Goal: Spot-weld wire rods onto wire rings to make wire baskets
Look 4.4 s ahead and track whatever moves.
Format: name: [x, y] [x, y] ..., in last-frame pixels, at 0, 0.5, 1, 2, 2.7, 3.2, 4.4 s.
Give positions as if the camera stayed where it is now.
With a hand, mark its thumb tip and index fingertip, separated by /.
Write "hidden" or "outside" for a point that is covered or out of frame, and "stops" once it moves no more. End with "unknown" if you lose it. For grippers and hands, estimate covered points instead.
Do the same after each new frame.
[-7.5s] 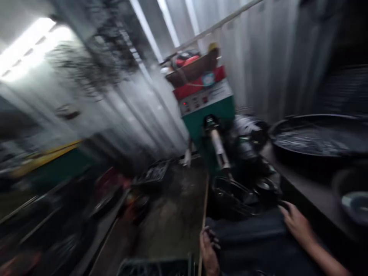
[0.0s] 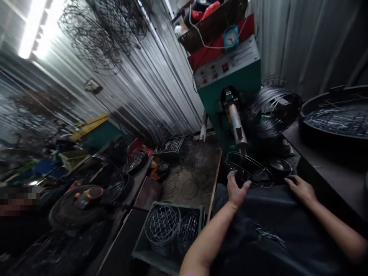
round wire basket: [249, 170] [249, 170] [249, 173] [249, 169] [244, 171] [247, 173] [247, 178]
left hand: [248, 182]/[237, 171] [260, 183]/[251, 172] [253, 179]/[246, 174] [249, 171]/[242, 168] [232, 166]/[231, 169] [229, 166]/[229, 170] [227, 170]/[227, 175]
right hand: [284, 177]/[284, 178] [271, 180]/[271, 178] [263, 176]/[262, 176] [263, 171]/[265, 169] [256, 162]/[257, 166] [258, 165]/[257, 167] [263, 177]/[262, 178]

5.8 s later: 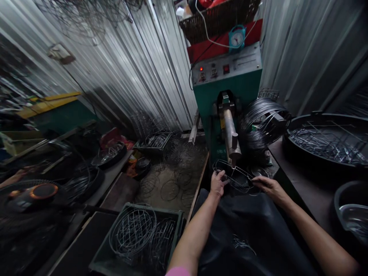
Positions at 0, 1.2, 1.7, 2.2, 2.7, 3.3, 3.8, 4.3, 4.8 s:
round wire basket: [236, 178] [240, 183] [242, 187] [235, 181] [235, 182] [233, 180] [230, 193] [236, 199] [232, 181]
left hand: [224, 172]/[221, 172] [247, 198]/[240, 190] [239, 188]/[234, 180] [237, 187]/[234, 184] [237, 184]/[231, 183] [227, 176]/[223, 178] [223, 198]/[221, 190] [232, 197]/[232, 196] [231, 176]/[231, 175]
right hand: [254, 183]/[251, 182] [257, 198]/[257, 192] [244, 184]/[243, 180] [243, 183]/[241, 183] [251, 188]/[249, 182] [245, 177]/[241, 174] [250, 195]/[243, 189] [251, 200]/[241, 193] [246, 176]/[241, 173]

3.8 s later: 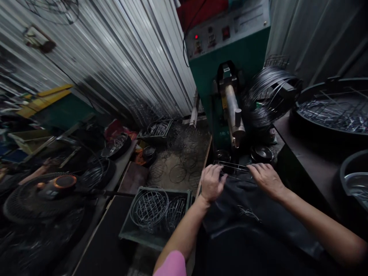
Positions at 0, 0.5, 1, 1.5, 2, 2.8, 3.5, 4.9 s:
round wire basket: [235, 170] [241, 176] [236, 160] [236, 157] [237, 157] [238, 158] [233, 156] [224, 175]
left hand: [228, 175]/[225, 168] [237, 174]/[237, 173] [235, 155]/[235, 154] [235, 150]/[235, 148] [235, 150]/[234, 147] [244, 161]/[236, 157] [234, 165]/[230, 158] [211, 196]/[207, 192]
right hand: [255, 171]/[248, 166] [255, 175]/[245, 170] [251, 154]/[246, 151] [249, 149]/[245, 147] [249, 149]/[244, 147] [248, 153]/[246, 149] [243, 163]/[241, 157] [245, 194]/[248, 189]

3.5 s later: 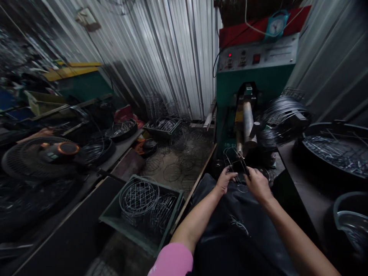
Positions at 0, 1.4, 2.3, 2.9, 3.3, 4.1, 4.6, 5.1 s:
round wire basket: [237, 166] [226, 181] [211, 176] stops
left hand: [237, 174]/[233, 167] [209, 197]/[205, 194] [199, 196]/[200, 195] stops
right hand: [246, 174]/[244, 168] [243, 203]/[246, 200] [248, 224]/[247, 226] [256, 220]/[252, 215] [248, 228]/[246, 226] [249, 222]/[247, 226] [255, 220]/[255, 223] [261, 221]/[257, 225]

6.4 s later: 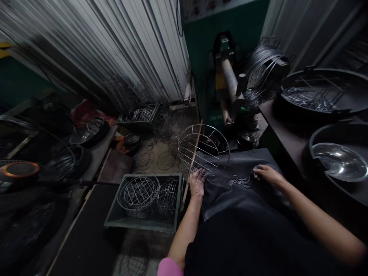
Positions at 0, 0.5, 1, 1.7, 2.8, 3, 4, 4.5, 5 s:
round wire basket: [204, 150] [211, 150] [225, 140] [225, 136] [221, 137] [219, 131] [223, 119] stops
short bent wire piece: [254, 173] [271, 166] [273, 163] [274, 163] [275, 159] [281, 160] [239, 123] [237, 121] [237, 120]
left hand: [197, 172]/[197, 170] [199, 169]/[195, 167] [209, 149]/[203, 137] [211, 146]/[203, 140] [203, 143]/[199, 143] [202, 138]/[200, 143] [206, 121]/[201, 128] stops
right hand: [253, 169]/[252, 173] [268, 167]/[266, 166] [269, 164]/[268, 164] [272, 165]/[272, 163] [270, 160]/[270, 161] [272, 160]/[271, 159] [239, 125]/[237, 129] [237, 126]/[235, 129] [236, 124]/[235, 128]

